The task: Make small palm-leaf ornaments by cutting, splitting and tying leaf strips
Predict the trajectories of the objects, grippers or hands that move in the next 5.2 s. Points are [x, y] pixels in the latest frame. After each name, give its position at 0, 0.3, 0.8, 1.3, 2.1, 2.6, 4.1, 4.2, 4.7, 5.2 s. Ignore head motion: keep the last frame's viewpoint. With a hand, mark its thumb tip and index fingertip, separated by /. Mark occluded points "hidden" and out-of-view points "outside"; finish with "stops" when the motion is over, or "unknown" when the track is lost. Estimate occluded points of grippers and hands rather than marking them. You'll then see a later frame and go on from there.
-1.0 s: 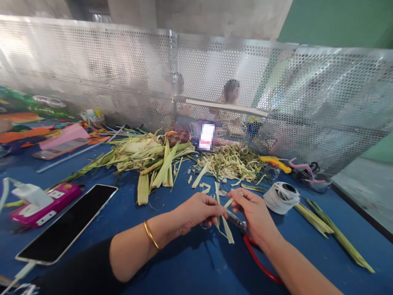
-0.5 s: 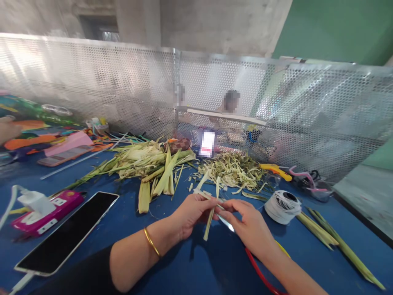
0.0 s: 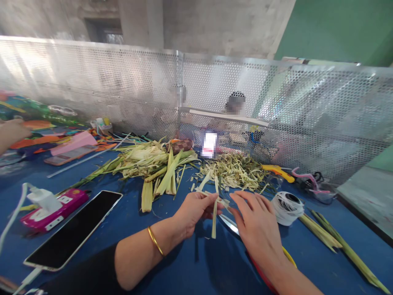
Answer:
small knotted palm-leaf strip ornament: [217, 201] [218, 202] [217, 201] [217, 202] [221, 204] [219, 205] [226, 203] [224, 205] [221, 209] [224, 219]
left hand: [220, 194]/[221, 203] [226, 202]/[224, 206] [219, 191]/[220, 202] [222, 198]/[218, 201] [224, 202]/[222, 203] [221, 205]/[220, 206] [221, 196]/[220, 201] [226, 204]/[225, 209] [232, 209]/[226, 216] [236, 233]/[228, 242]
right hand: [234, 206]/[228, 200] [222, 223]/[210, 216] [226, 211]/[225, 199] [229, 214]/[215, 206] [221, 207]/[222, 215] [224, 209]/[227, 219] [226, 207]/[235, 221] [223, 211]/[232, 225] [225, 211]/[230, 223] [224, 209]/[223, 212]

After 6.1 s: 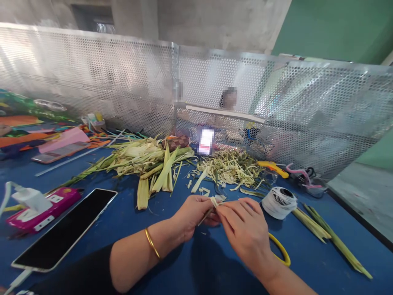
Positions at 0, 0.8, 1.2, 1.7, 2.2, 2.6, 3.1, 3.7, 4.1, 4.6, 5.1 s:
small knotted palm-leaf strip ornament: [214, 203] [216, 201] [219, 203] [219, 205] [215, 197] [216, 201] [221, 201] [223, 203] [218, 198] [215, 195] [221, 201]
left hand: [225, 205]/[226, 210] [227, 208]/[227, 207] [226, 206]/[227, 202] [223, 207]/[220, 202] [212, 194]/[212, 194] [219, 201]/[216, 200] [225, 207]/[225, 210] [235, 214]/[230, 217] [224, 201]/[222, 208] [219, 193]/[218, 199] [228, 207]/[225, 213]
right hand: [225, 211]/[217, 212] [212, 224]/[205, 222] [224, 205]/[225, 212] [222, 204]/[222, 211] [225, 207]/[222, 197] [223, 217]/[213, 215] [226, 202]/[229, 211] [226, 202]/[227, 208] [225, 205]/[224, 207] [226, 204]/[222, 204] [226, 199]/[227, 206]

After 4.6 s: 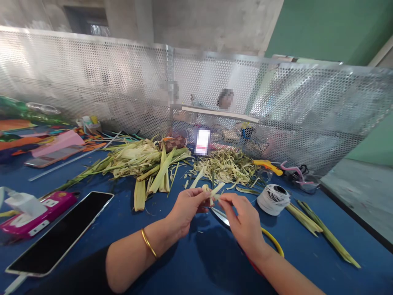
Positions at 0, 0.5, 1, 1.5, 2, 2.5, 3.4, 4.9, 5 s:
small knotted palm-leaf strip ornament: [209, 193] [216, 200] [213, 197] [213, 198] [215, 199] [217, 201] [219, 205] [220, 214] [220, 213]
left hand: [214, 192]/[213, 198] [222, 204]/[219, 211] [220, 200]/[217, 207] [216, 200]/[213, 199] [216, 200]/[212, 201] [226, 204]/[219, 207] [218, 209]/[220, 207] [219, 220]/[220, 198] [219, 218]/[219, 198]
right hand: [221, 202]/[217, 203] [221, 198]/[222, 204] [217, 204]/[218, 200] [218, 211]/[213, 201] [221, 204]/[212, 202] [221, 198]/[221, 203] [219, 207]/[222, 200] [216, 207]/[217, 210] [216, 207]/[219, 211]

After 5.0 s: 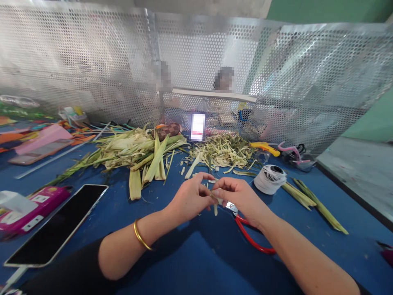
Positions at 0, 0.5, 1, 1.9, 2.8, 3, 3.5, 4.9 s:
small knotted palm-leaf strip ornament: [216, 197] [217, 193] [218, 198] [220, 201] [210, 184] [210, 185] [208, 184] [214, 197]
left hand: [214, 201]/[215, 182] [218, 199]/[214, 187] [222, 196]/[216, 195] [226, 201]/[223, 207] [218, 187]/[213, 196] [216, 186]/[212, 195] [218, 188]/[210, 195] [217, 198]/[214, 198]
right hand: [211, 191]/[214, 194] [219, 187]/[219, 191] [220, 185]/[219, 188] [224, 189]/[222, 190] [213, 192]/[216, 195] [214, 190]/[216, 197] [208, 202]/[201, 198] [217, 184]/[219, 191]

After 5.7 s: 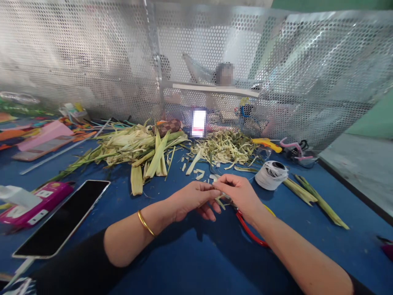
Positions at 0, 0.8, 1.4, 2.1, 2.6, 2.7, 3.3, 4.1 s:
small knotted palm-leaf strip ornament: [217, 195] [216, 195] [216, 197] [213, 194] [213, 192] [207, 181] [207, 179] [210, 180]
left hand: [226, 193]/[223, 200] [221, 190]/[219, 199] [222, 202]/[222, 206] [221, 190]/[222, 198] [220, 187]/[219, 194] [213, 176]/[214, 184] [217, 183]/[217, 184] [215, 180]/[213, 181]
right hand: [213, 183]/[217, 190] [214, 182]/[218, 189] [214, 183]/[217, 191] [217, 176]/[217, 182] [225, 174]/[223, 175] [222, 182]/[214, 178] [211, 199]/[204, 198] [212, 190]/[217, 197]

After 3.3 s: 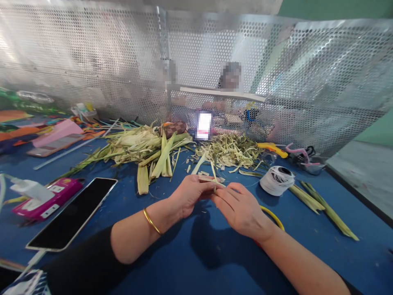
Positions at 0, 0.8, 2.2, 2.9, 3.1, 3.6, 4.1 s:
small knotted palm-leaf strip ornament: [213, 181] [216, 183] [218, 190] [215, 180] [217, 181] [221, 192] [216, 181]
left hand: [223, 186]/[222, 186] [221, 183]/[218, 183] [225, 186]/[227, 195] [221, 180]/[215, 192] [224, 180]/[217, 192] [228, 191]/[224, 199] [224, 186]/[220, 189]
right hand: [217, 202]/[209, 200] [218, 192]/[222, 200] [230, 177]/[227, 177] [224, 187]/[222, 194] [224, 181]/[226, 193] [226, 179]/[230, 191] [217, 198]/[211, 196]

